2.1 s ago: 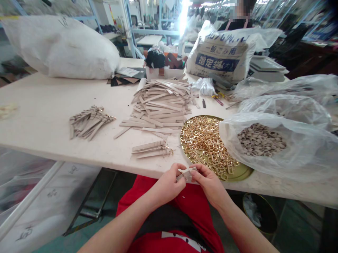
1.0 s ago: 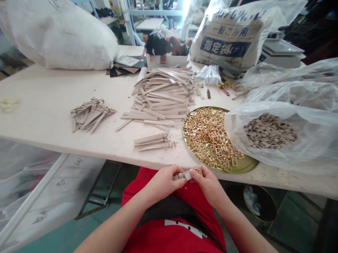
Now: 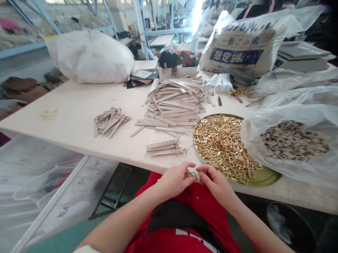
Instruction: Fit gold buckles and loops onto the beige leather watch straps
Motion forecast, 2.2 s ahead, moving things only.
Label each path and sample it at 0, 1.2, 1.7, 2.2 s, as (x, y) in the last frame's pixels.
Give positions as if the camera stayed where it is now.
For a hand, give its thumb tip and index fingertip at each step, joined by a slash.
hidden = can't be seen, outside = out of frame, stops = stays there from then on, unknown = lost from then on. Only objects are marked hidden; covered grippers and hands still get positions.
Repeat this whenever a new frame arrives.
small bunch of buckled beige straps: (165, 148) (108, 120) (97, 112) hidden
pile of buckled beige straps: (110, 122) (99, 118) (94, 110) (99, 111)
left hand: (194, 179)/(194, 166) (125, 127)/(121, 117) (112, 111)/(105, 107) (153, 119)/(152, 118)

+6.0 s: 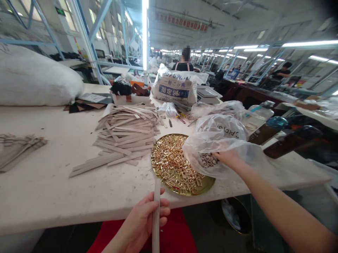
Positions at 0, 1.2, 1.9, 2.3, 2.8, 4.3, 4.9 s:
beige leather watch strap: (156, 214) (152, 239) (147, 203) (150, 208) (154, 211) (144, 196) (146, 197)
small beige leather loop: hidden (201, 162) (161, 196) (157, 202) (156, 206) hidden hidden
left hand: (162, 201)/(163, 192) (161, 212)/(168, 205) (151, 196)/(155, 204) (153, 205)/(156, 214) (158, 212)/(160, 226) (152, 199)/(152, 203) (145, 202)/(146, 211)
right hand: (212, 150)/(212, 148) (204, 167)/(198, 163) (159, 197)/(162, 198) (159, 198)/(159, 203) (158, 206)/(158, 200) (153, 195)/(153, 194) (160, 190)/(159, 185)

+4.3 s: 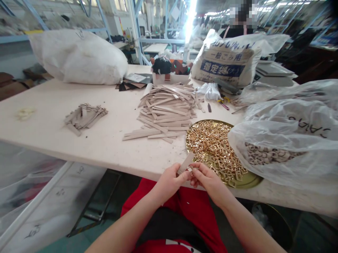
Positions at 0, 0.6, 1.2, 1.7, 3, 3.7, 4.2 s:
beige leather watch strap: (182, 168) (183, 169) (187, 174) (187, 176) (190, 176) (188, 175) (198, 174)
gold buckle: (190, 169) (192, 167) (188, 174) (186, 176) (190, 174) hidden hidden
small beige leather loop: hidden hidden hidden hidden hidden (261, 149) (236, 152)
left hand: (190, 172)/(188, 176) (182, 173)/(182, 180) (189, 178)/(190, 182) (187, 179)/(186, 186) (196, 180)/(191, 177) (195, 175)/(190, 184) (202, 174)/(198, 183)
right hand: (191, 169)/(189, 169) (197, 167)/(195, 163) (190, 174)/(185, 169) (190, 176)/(189, 176) (196, 179)/(197, 182) (260, 150)/(260, 152) (238, 151)/(240, 153)

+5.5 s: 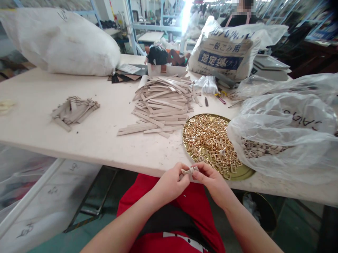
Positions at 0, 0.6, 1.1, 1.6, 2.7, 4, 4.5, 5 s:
beige leather watch strap: (185, 173) (184, 175) (183, 179) (183, 182) (182, 184) (180, 184) (182, 186) (179, 185)
gold buckle: (183, 171) (183, 172) (188, 178) (199, 175) (196, 185) (196, 184) (197, 182) (189, 173)
small beige leather loop: (192, 171) (191, 177) (189, 181) (188, 180) (187, 184) stops
left hand: (187, 175)/(189, 174) (185, 178)/(186, 170) (187, 181)/(182, 179) (189, 188)/(187, 182) (186, 189)/(191, 187) (186, 188)/(182, 196) (188, 189)/(183, 197) (186, 187)/(182, 194)
right hand: (194, 172)/(192, 169) (198, 173)/(193, 178) (190, 183)/(184, 180) (191, 179)/(192, 179) (189, 184)/(186, 183) (189, 182)/(187, 183) (192, 182)/(187, 181) (188, 183)/(183, 182)

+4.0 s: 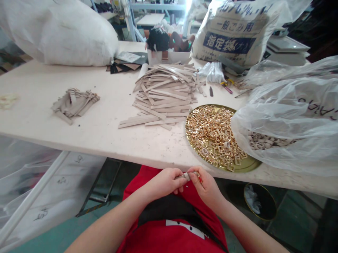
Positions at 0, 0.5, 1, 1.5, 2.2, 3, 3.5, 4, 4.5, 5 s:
beige leather watch strap: (183, 176) (185, 178) (183, 177) (173, 157) (163, 143) (159, 144) stops
gold buckle: (199, 176) (200, 174) (192, 165) (185, 157) (176, 147) stops
small beige leather loop: (187, 176) (191, 177) (189, 177) (181, 157) (172, 145) stops
beige leather watch strap: hidden hidden hidden hidden hidden (143, 124) (156, 120) (166, 136) (172, 181) (184, 168)
small beige leather loop: hidden hidden hidden hidden hidden hidden (256, 145) (232, 150) (198, 156) (201, 158)
left hand: (189, 180)/(184, 188) (191, 181)/(186, 188) (188, 179)/(184, 185) (176, 159)/(172, 164) (149, 126)/(151, 126) (147, 124)/(149, 127) (148, 115)/(147, 117) (175, 122)/(179, 121) (188, 169)/(193, 169) (188, 166)/(187, 175)
right hand: (192, 174)/(189, 175) (195, 174)/(189, 173) (191, 175)/(186, 174) (180, 159)/(178, 154) (177, 153)/(172, 149) (259, 145)/(258, 144) (258, 147)/(258, 147) unknown

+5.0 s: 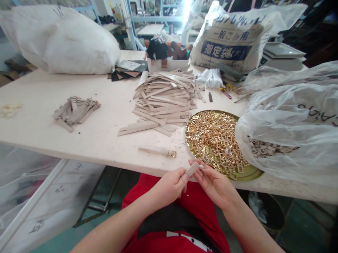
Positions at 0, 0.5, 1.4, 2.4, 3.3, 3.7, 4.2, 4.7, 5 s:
beige leather watch strap: (184, 177) (182, 176) (180, 189) (181, 169) (179, 180) (180, 172) (184, 176) (185, 178) (185, 180)
small beige leather loop: (201, 167) (195, 170) (185, 188) (181, 170) (180, 170) (180, 171) hidden hidden hidden
gold buckle: hidden hidden hidden (201, 151) (193, 168) (192, 171) (191, 170) (187, 177) (188, 179)
left hand: (188, 176)/(187, 185) (185, 177)/(185, 182) (184, 189)/(180, 198) (182, 169)/(182, 178) (192, 167)/(189, 171) (190, 174)/(189, 175) (186, 179)/(184, 186) (189, 178)/(185, 185) (190, 181)/(185, 186)
right hand: (201, 170)/(199, 161) (199, 171)/(192, 164) (188, 184)/(182, 185) (201, 153)/(202, 156) (193, 172)/(193, 173) (192, 175)/(191, 168) (194, 171)/(194, 168) (192, 174)/(191, 178) (192, 175)/(191, 180)

